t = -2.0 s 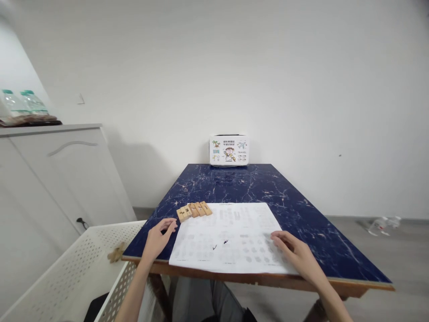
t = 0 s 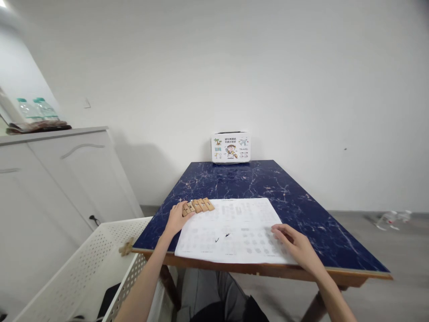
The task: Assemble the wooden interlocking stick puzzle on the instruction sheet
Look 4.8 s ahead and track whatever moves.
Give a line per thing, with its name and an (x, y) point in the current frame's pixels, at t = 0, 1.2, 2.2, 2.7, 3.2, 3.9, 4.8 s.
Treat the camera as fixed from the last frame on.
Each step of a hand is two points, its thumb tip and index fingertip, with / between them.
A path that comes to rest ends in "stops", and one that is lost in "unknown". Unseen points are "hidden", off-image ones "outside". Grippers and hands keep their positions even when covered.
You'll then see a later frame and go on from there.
pale notched wooden block: (186, 209) (235, 229) (211, 217) (214, 213) stops
pale notched wooden block: (188, 208) (241, 227) (236, 231) (236, 231) (236, 231) (236, 231) hidden
pale notched wooden block: (192, 207) (245, 226) (244, 227) (239, 218) (223, 214) stops
left hand: (193, 213)/(188, 203) (246, 240)/(242, 214) (214, 210)/(219, 215) (219, 217)/(220, 214) (216, 214)/(218, 214) (218, 215)/(219, 214) (220, 215)/(221, 218)
right hand: (275, 232)/(272, 231) (246, 227)/(247, 223) (245, 232)/(245, 225) (236, 219)/(234, 223) (224, 215)/(223, 220) (226, 209)/(221, 204) (223, 216)/(223, 213)

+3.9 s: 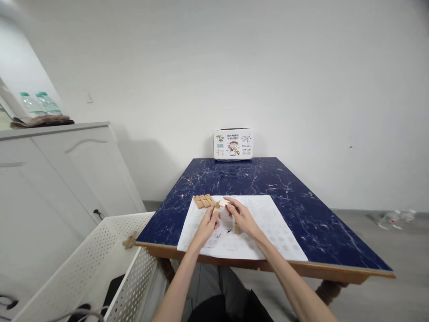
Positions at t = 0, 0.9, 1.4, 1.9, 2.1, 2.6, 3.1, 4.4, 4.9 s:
left hand: (220, 210)/(221, 210) (221, 211)/(223, 214) (222, 213)/(222, 209) (222, 213)/(222, 208) (223, 213)/(223, 208) (228, 220)/(222, 205) (228, 219)/(223, 208) (220, 210)/(221, 207) (216, 208)/(219, 209)
right hand: (228, 205)/(223, 200) (225, 212)/(224, 209) stops

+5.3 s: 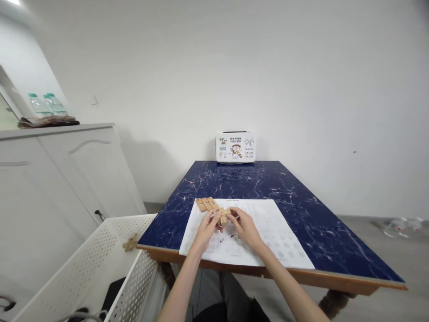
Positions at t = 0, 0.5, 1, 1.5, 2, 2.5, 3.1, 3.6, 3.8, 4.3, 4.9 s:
pale notched wooden block: hidden (241, 235) (241, 229) (240, 221) (229, 220) (228, 219) (238, 216) (240, 219) (239, 219) (237, 217) (240, 213)
right hand: (230, 216)/(226, 212) (236, 213)/(232, 206) (238, 240)/(235, 219) (240, 229)/(235, 211) (232, 227)/(223, 211) (228, 226)/(223, 210) (244, 210)/(235, 211) (241, 211)/(240, 226) (239, 215)/(237, 221) (237, 218)/(231, 213) (239, 219)/(237, 211)

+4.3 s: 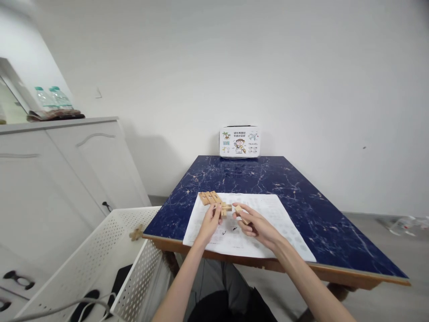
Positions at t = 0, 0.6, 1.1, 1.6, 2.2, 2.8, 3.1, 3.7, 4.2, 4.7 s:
pale notched wooden block: (223, 210) (223, 210) (225, 210) (225, 210) (229, 212) (229, 213) stops
left hand: (222, 205)/(224, 207) (222, 205)/(224, 207) (223, 206)/(224, 205) (223, 206)/(224, 204) (229, 210)/(229, 205) (229, 211)/(231, 205) (229, 211)/(231, 205) (240, 225)/(233, 205) (236, 222)/(229, 202) (238, 226)/(233, 205)
right hand: (239, 211)/(233, 206) (241, 211)/(240, 204) (246, 215)/(241, 209) (244, 212)/(242, 219) (236, 214)/(235, 216) (234, 213)/(232, 215) (235, 211)/(234, 214) (234, 210)/(229, 212) (237, 209)/(233, 208) (239, 211)/(245, 223)

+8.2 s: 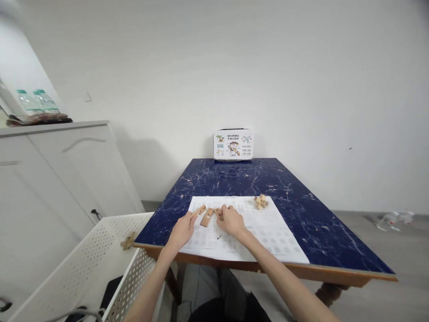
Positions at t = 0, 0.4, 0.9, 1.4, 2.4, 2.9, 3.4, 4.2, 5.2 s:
flat brown slotted wooden stick: (198, 213) (217, 213) (220, 215) (219, 216) (218, 217) (197, 209) (195, 208) (198, 208) (206, 211)
flat brown slotted wooden stick: (206, 217) (206, 217) (206, 217) (206, 217) (206, 217) (206, 217) (207, 220) (217, 210) (210, 216)
flat brown slotted wooden stick: (219, 213) (226, 204) (228, 206) (227, 208) (216, 215) (199, 212) (196, 212) (198, 212) (205, 213)
left hand: (195, 217)/(196, 222) (216, 216)/(219, 222) (220, 219)/(221, 226) (220, 220)/(220, 226) (219, 222)/(222, 227) (201, 214)/(205, 219) (199, 214)/(202, 221) (202, 214)/(203, 222) (208, 217)/(212, 217)
right hand: (220, 219)/(221, 215) (228, 210)/(226, 212) (230, 213)/(224, 205) (230, 217)/(224, 202) (227, 233)/(214, 212) (221, 222)/(215, 202) (208, 230)/(206, 218) (221, 207)/(218, 204) (216, 214)/(215, 209)

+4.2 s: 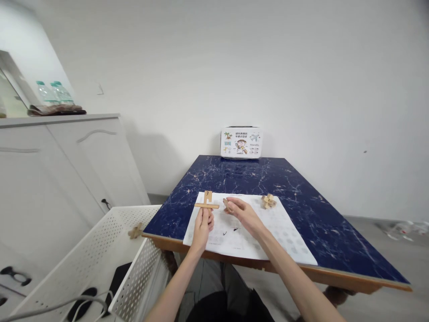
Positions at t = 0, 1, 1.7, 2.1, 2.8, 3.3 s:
flat brown slotted wooden stick: (207, 202) (215, 205) (222, 209) (223, 208) (220, 209) (219, 209)
flat brown slotted wooden stick: (227, 205) (220, 211) (224, 211) (226, 211) (222, 210) (220, 211)
flat brown slotted wooden stick: (207, 206) (213, 208) (221, 209) (223, 209) (219, 209) (219, 209)
left hand: (209, 208)/(210, 217) (215, 212)/(219, 213) (223, 218)/(225, 225) (223, 219)/(224, 226) (221, 217)/(221, 225) (220, 215)/(220, 225)
right hand: (228, 203)/(225, 200) (224, 209)/(222, 205) (223, 209)/(226, 204) (226, 208)/(227, 204) (227, 209)/(223, 203) (223, 216)/(219, 208)

